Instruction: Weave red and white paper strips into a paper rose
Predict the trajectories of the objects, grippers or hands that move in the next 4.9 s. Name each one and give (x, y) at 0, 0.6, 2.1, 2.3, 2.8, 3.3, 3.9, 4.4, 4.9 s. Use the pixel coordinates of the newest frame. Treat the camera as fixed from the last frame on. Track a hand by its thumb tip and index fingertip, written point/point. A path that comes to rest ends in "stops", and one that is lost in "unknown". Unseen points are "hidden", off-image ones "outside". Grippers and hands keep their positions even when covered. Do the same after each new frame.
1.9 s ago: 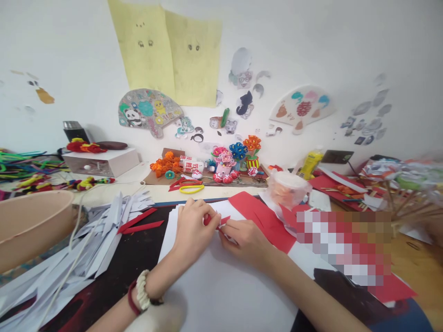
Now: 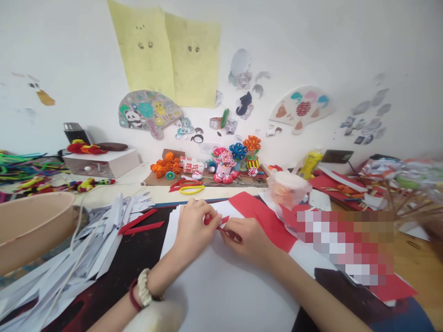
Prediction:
red and white woven paper rose: (219, 221) (223, 211) (227, 213) (227, 214) (227, 210) stops
left hand: (219, 215)/(217, 223) (219, 223)/(220, 224) (222, 225)/(220, 227) (225, 230)/(224, 229) (226, 224)/(228, 227) (227, 223)/(227, 226) (226, 223)/(224, 223) (217, 220)/(228, 223) (219, 221)/(226, 220)
right hand: (225, 230)/(231, 242) (228, 218)/(234, 218) (234, 216)/(234, 221) (238, 223)/(234, 225) (228, 223)/(235, 225) (229, 222)/(232, 225) (230, 221)/(228, 223) stops

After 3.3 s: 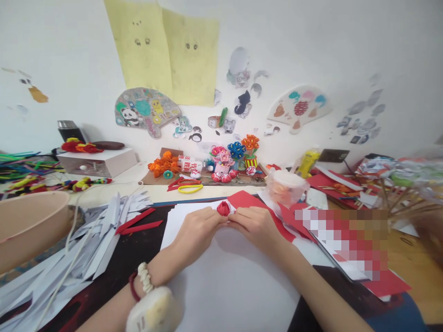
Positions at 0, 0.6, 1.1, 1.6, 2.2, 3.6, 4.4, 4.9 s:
left hand: (226, 222)/(226, 224) (224, 221)/(223, 221) (216, 219)/(227, 222) (218, 220)/(225, 219) (220, 221)/(218, 228) (224, 227)/(223, 230) (225, 223)/(222, 226) (224, 219)/(224, 222)
right hand: (228, 221)/(231, 223) (229, 220)/(227, 222) (230, 218)/(230, 224) (231, 219)/(228, 223) (230, 220)/(230, 221) (230, 222)/(230, 231) (232, 214)/(230, 219) (232, 212)/(230, 218)

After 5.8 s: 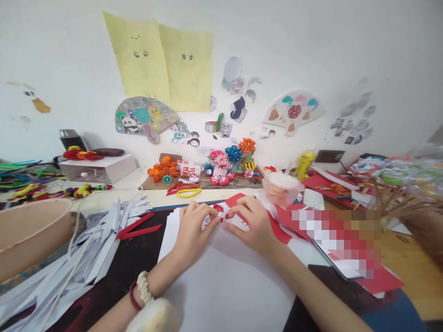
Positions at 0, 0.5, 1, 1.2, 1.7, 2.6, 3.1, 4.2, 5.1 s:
red and white woven paper rose: (221, 212) (222, 212) (221, 217) (221, 216) (223, 212) (219, 212) (219, 212) (217, 213) (220, 221)
left hand: (220, 217)/(218, 222) (219, 216)/(218, 223) (217, 214)/(216, 222) (215, 213)/(214, 220) (222, 225)/(221, 221) (219, 223)/(220, 223) (220, 224)/(221, 224) (218, 224)/(217, 230) (217, 225)/(216, 234)
right hand: (224, 220)/(230, 218) (225, 225)/(225, 232) (227, 225)/(229, 233) (229, 227)/(230, 236) (233, 222)/(236, 231) (225, 221)/(229, 220) (228, 222)/(226, 222) (227, 223)/(224, 224) (227, 224)/(226, 231)

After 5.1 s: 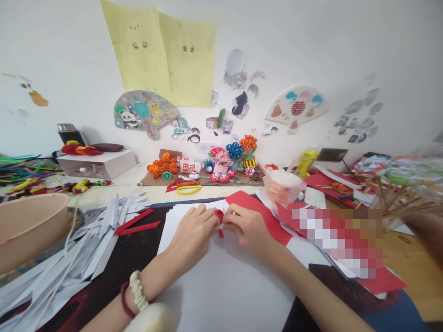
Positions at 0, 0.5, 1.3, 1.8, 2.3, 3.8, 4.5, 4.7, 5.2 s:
left hand: (216, 222)/(215, 232) (215, 216)/(215, 222) (215, 209)/(213, 216) (222, 216)/(219, 219) (218, 220)/(215, 223) (216, 214)/(215, 219) (216, 232)/(218, 223) (219, 226)/(215, 228) (218, 227)/(221, 231)
right hand: (227, 221)/(225, 229) (217, 229)/(229, 223) (226, 224)/(226, 232) (225, 222)/(228, 231) (224, 225)/(228, 235) (223, 229)/(227, 240) (229, 220)/(233, 228) (227, 218)/(232, 221) (221, 226)/(226, 227)

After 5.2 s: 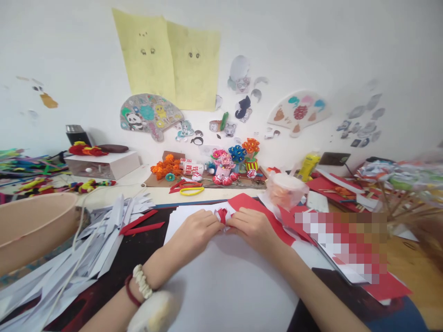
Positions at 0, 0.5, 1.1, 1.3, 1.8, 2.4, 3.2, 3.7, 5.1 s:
left hand: (222, 229)/(224, 233) (223, 229)/(226, 232) (223, 228)/(219, 237) (222, 227)/(218, 236) (222, 227)/(222, 232) (218, 226)/(218, 230) (220, 232)/(211, 241) (220, 231)/(213, 240) (217, 220)/(219, 226)
right hand: (225, 227)/(229, 229) (225, 228)/(226, 230) (228, 227)/(230, 231) (228, 226)/(231, 234) (230, 223)/(230, 232) (228, 226)/(228, 232) (224, 230)/(231, 240) (227, 230)/(231, 241) (229, 222)/(227, 227)

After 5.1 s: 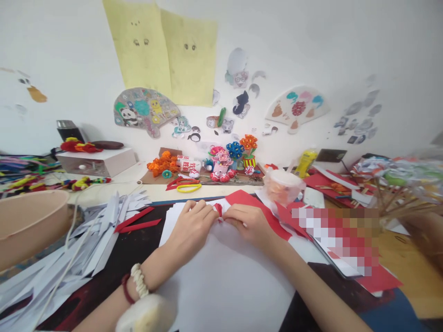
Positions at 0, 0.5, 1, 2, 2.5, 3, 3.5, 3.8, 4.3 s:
right hand: (226, 218)/(224, 224) (227, 218)/(224, 224) (230, 218)/(228, 224) (225, 223)/(228, 233) (225, 223)/(229, 234) (225, 226)/(227, 236) (223, 228)/(225, 237) (224, 224)/(230, 235) (223, 227)/(229, 239)

